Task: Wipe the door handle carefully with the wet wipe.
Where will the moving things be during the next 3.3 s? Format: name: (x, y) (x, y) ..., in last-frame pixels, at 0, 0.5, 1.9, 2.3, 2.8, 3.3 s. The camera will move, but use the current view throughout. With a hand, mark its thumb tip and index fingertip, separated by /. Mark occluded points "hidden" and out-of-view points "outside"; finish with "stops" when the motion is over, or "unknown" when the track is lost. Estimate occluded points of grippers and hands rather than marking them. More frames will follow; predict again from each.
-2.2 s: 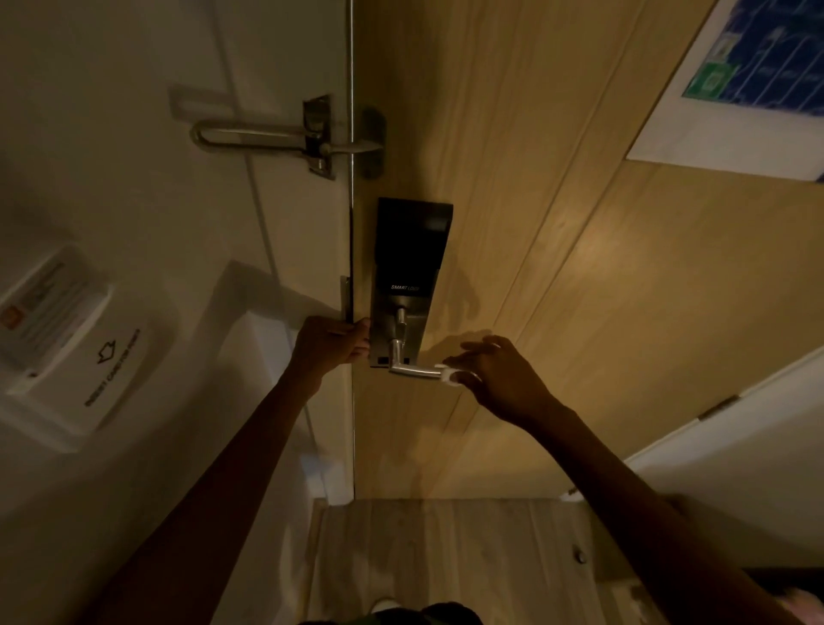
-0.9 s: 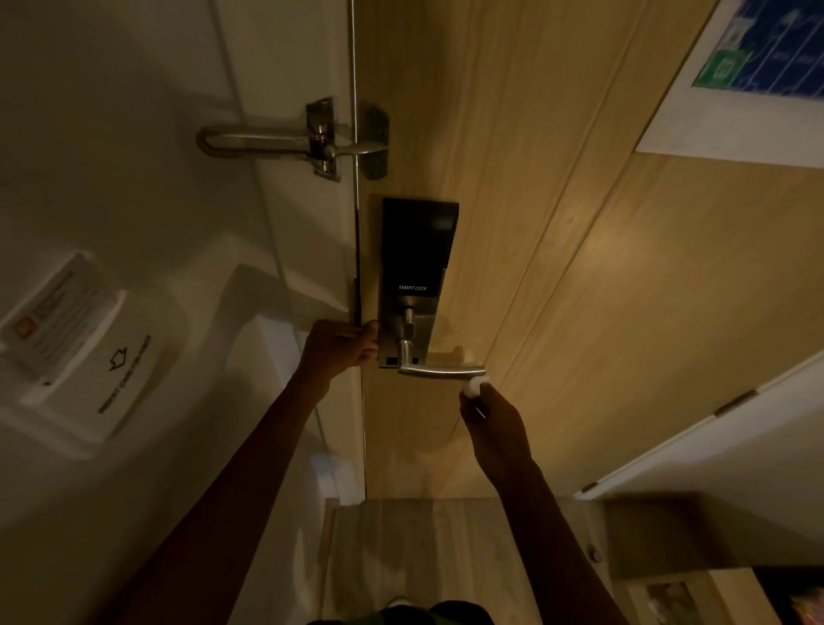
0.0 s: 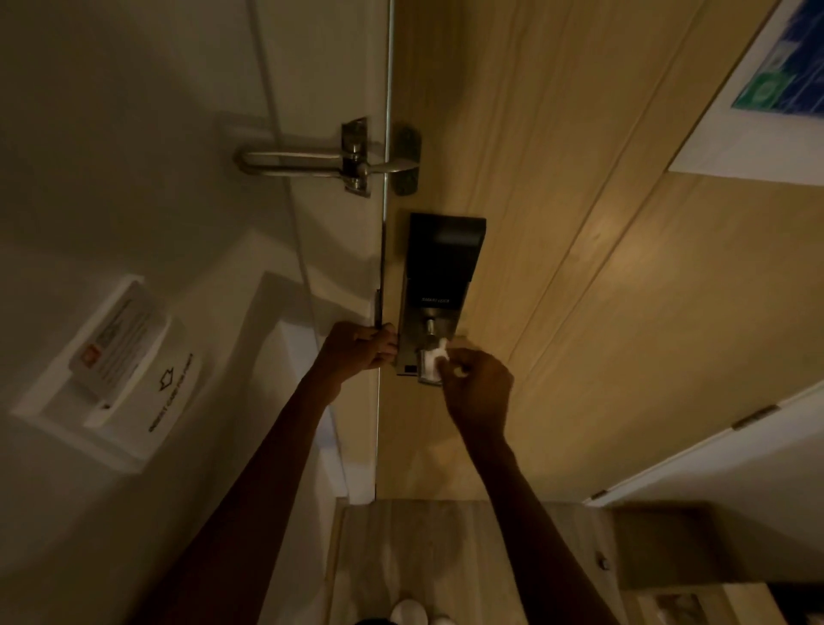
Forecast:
crumpled white wet wipe: (434, 360) (424, 361) (427, 371) (453, 360) (441, 371) (435, 380)
right hand: (441, 352)/(444, 351) (436, 348)/(438, 368) (415, 363)/(433, 381) (447, 346)/(454, 363) (435, 357)/(439, 364) (439, 368)/(437, 373)

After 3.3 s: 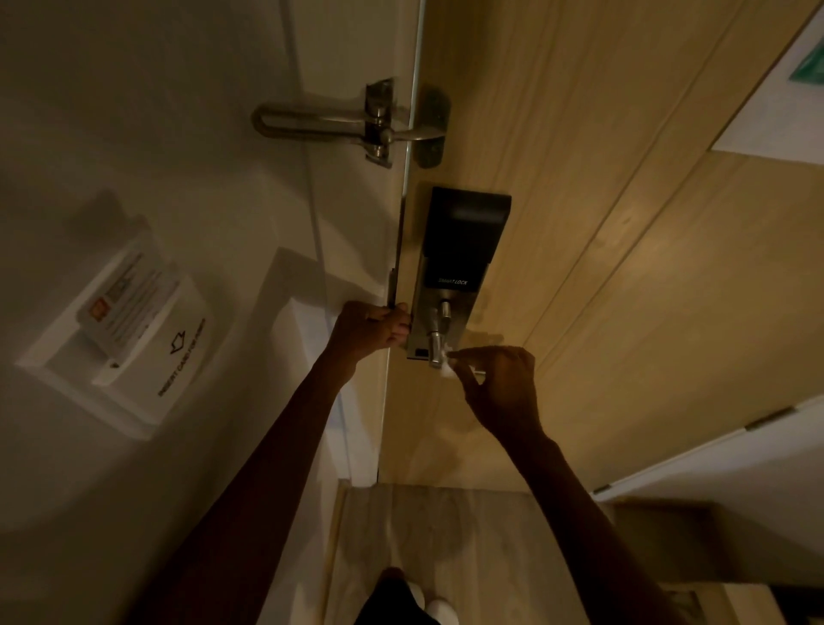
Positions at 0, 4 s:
crumpled white wet wipe: (448, 365) (486, 385)
right hand: (453, 353)/(450, 358) (474, 392)/(473, 378)

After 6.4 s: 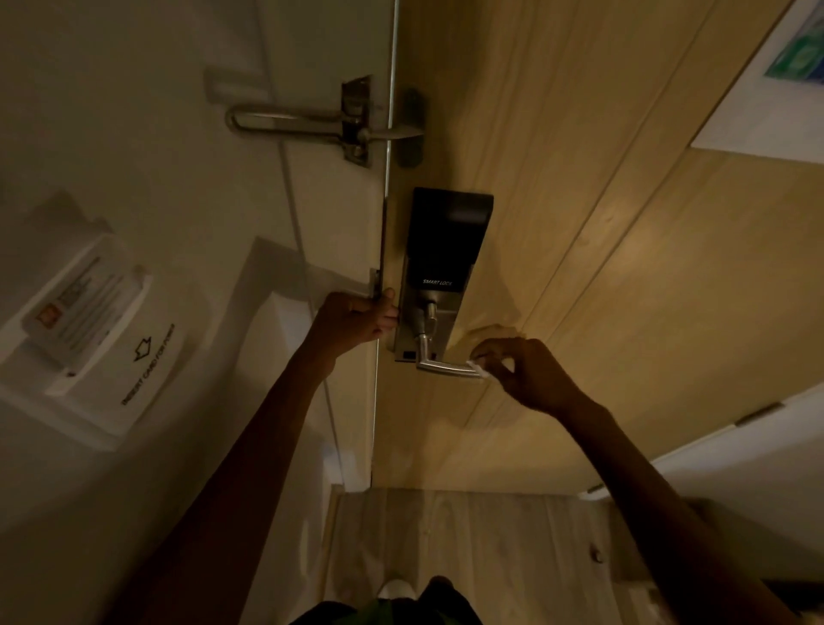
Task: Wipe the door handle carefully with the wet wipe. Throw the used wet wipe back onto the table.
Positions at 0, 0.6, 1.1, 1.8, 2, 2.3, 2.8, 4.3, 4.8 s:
crumpled white wet wipe: (478, 367) (439, 362) (424, 345) (427, 360) (456, 362) (438, 366) (479, 371) (771, 556) outside
left hand: (394, 291)/(399, 305) (392, 293)/(400, 309) (392, 293)/(398, 311) (389, 295)/(395, 310) (389, 299)/(395, 313) (392, 310)/(400, 328) (392, 309)/(399, 328) (674, 495)/(672, 509) outside
right hand: (482, 357)/(473, 361) (438, 363)/(437, 356) (415, 363)/(414, 350) (442, 379)/(425, 361) (460, 386)/(455, 361) (439, 378)/(446, 358) (479, 379)/(480, 362) (818, 561)/(812, 561) outside

